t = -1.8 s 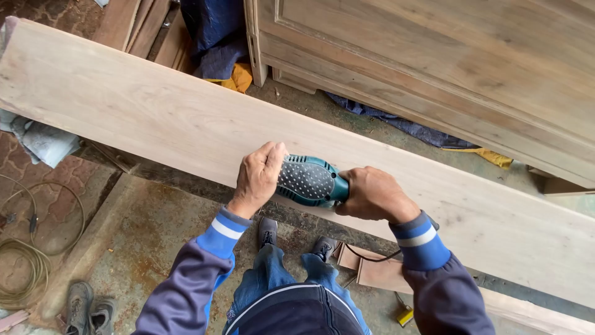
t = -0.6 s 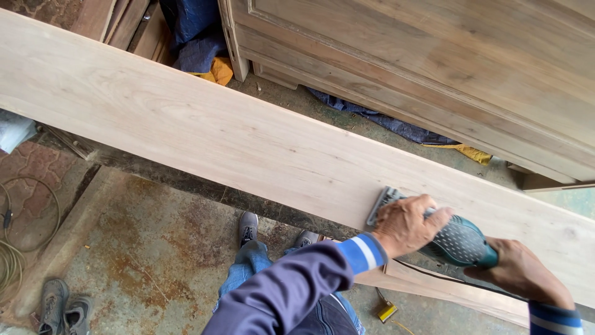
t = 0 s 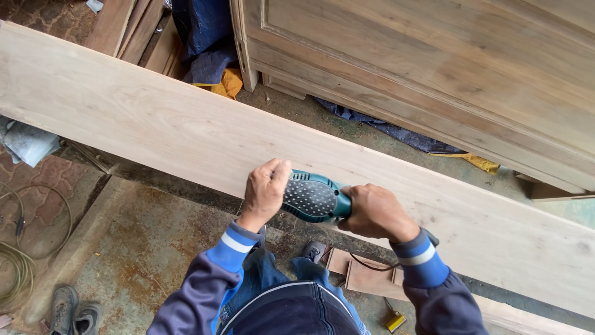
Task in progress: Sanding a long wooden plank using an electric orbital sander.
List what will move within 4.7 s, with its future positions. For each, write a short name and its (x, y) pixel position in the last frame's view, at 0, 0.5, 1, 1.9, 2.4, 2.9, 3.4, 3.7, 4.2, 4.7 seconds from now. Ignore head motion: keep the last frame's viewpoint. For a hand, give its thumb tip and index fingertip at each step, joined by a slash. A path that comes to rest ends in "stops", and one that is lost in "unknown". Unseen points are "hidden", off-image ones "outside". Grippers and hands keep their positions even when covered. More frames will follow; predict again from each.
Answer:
teal electric orbital sander: (309, 197) (397, 236) (406, 245) (419, 216) (529, 224) (463, 195) (362, 161) (293, 144) (163, 121) (65, 101)
left hand: (284, 162)/(280, 183) (381, 202)/(373, 217) (394, 211)/(387, 223) (419, 193)/(407, 189) (549, 196)/(527, 183) (466, 164)/(448, 160) (346, 126)/(338, 129) (271, 107)/(269, 113) (124, 84)/(136, 91) (14, 64)/(37, 70)
right hand: (341, 222)/(342, 207) (417, 266)/(414, 242) (421, 274)/(423, 249) (436, 250)/(433, 231) (530, 257)/(538, 249) (475, 225)/(485, 217) (381, 190)/(387, 177) (315, 171)/(324, 159) (194, 148)/(203, 138) (93, 129)/(108, 121)

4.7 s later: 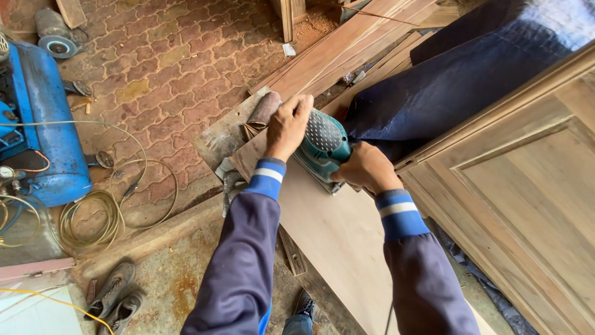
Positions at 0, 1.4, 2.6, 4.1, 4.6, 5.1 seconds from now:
teal electric orbital sander: (322, 141) outside outside (291, 145) (271, 186) (254, 167)
left hand: (309, 96)/(308, 101) outside outside (278, 97)/(278, 100) (256, 144)/(258, 156) (240, 121)/(247, 130)
right hand: (332, 177)/(345, 175) outside outside (303, 181)/(319, 180) (280, 222)/(293, 207) (265, 207)/(281, 195)

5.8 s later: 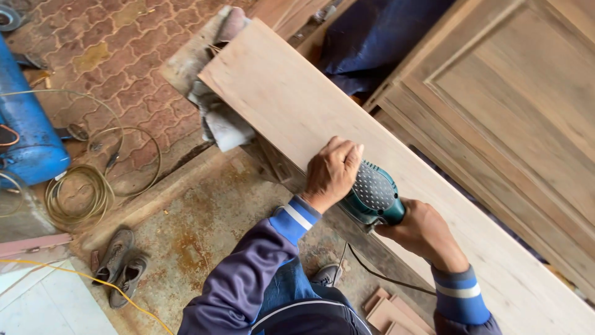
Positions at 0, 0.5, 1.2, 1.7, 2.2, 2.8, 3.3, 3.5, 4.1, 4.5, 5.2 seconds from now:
teal electric orbital sander: (370, 193) (492, 284) (512, 278) (399, 189) (425, 201) (529, 267) (467, 208) (426, 185) (317, 109) (266, 55) (365, 89)
left hand: (360, 145)/(355, 152) (509, 250)/(487, 246) (526, 250)/(500, 242) (387, 148)/(380, 158) (418, 156)/(407, 169) (555, 232)/(537, 228) (468, 168)/(455, 171) (422, 140)/(414, 146) (298, 63)/(299, 73) (247, 7)/(254, 20) (363, 42)/(363, 50)
right hand: (378, 229)/(385, 215) (488, 319)/(498, 316) (510, 315)/(521, 308) (412, 222)/(418, 211) (434, 237)/(438, 227) (522, 300)/(530, 295) (470, 244)/(479, 235) (435, 216)/(445, 209) (331, 143)/(340, 134) (286, 93)/(297, 83) (370, 125)/(379, 123)

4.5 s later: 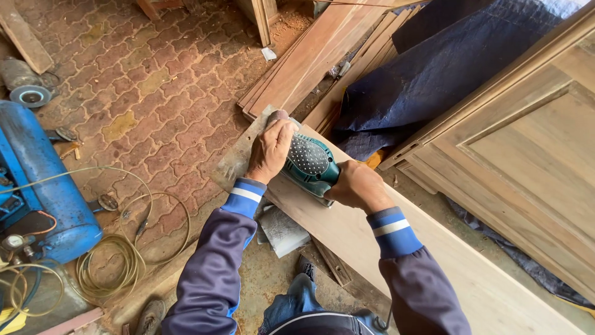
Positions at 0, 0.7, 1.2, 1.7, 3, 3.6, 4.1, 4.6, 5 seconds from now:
teal electric orbital sander: (307, 161) (411, 192) (520, 271) outside (502, 326) outside outside outside outside
left hand: (290, 124)/(294, 129) (407, 151)/(405, 154) (529, 228)/(520, 227) outside (510, 286)/(505, 285) outside outside outside outside
right hand: (328, 195)/(336, 179) (419, 229)/(425, 222) (524, 309)/(532, 304) outside outside outside outside outside outside

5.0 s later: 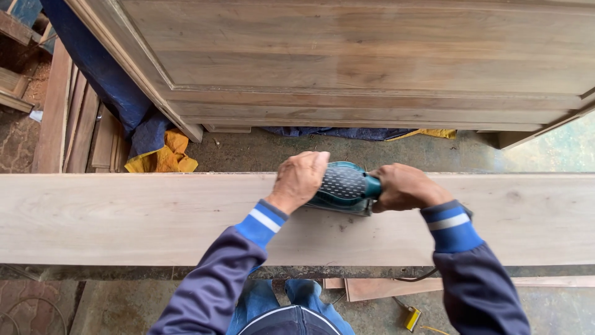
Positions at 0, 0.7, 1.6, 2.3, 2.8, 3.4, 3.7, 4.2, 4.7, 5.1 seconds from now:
teal electric orbital sander: (340, 186) (348, 204) (376, 221) (386, 257) (275, 238) (240, 232) (318, 230) (439, 205) (432, 174) (334, 162)
left hand: (323, 154)/(316, 175) (329, 179)/(322, 198) (354, 190)/(348, 210) (363, 230)/(356, 241) (243, 210)/(246, 231) (202, 200)/(212, 218) (289, 201)/(288, 213) (430, 189)/(408, 190) (420, 156)/(400, 152) (307, 139)/(303, 143)
right hand: (375, 211)/(372, 192) (387, 230)/(379, 208) (405, 248)/(404, 230) (410, 282)/(403, 255) (310, 260)/(303, 233) (273, 254)/(271, 234) (352, 249)/(352, 235) (465, 230)/(466, 214) (457, 199)/(459, 179) (368, 183)/(365, 166)

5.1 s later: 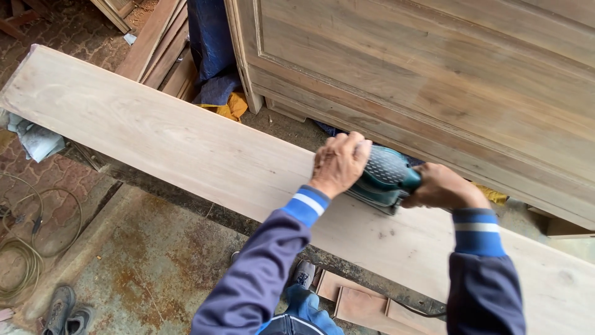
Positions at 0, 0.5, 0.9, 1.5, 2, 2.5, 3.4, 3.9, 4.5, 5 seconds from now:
teal electric orbital sander: (381, 174) (331, 173) (415, 225) (386, 238) (288, 197) (195, 153) (191, 154) (112, 96) (77, 86) (128, 125)
left hand: (366, 142)/(358, 145) (311, 139)/(309, 147) (397, 189)/(391, 193) (364, 210)/(361, 207) (259, 165)/(263, 168) (157, 120)/(173, 129) (148, 120)/(159, 122) (72, 63)/(86, 67) (37, 51)/(56, 57) (79, 90)/(94, 92)
right hand: (406, 206)/(407, 190) (357, 204)/(358, 186) (433, 257)/(439, 245) (408, 268)/(419, 259) (312, 226)/(323, 218) (218, 181)/(224, 167) (219, 184)/(233, 176) (140, 123)/(152, 114) (103, 113)/(119, 102) (159, 154)/(174, 145)

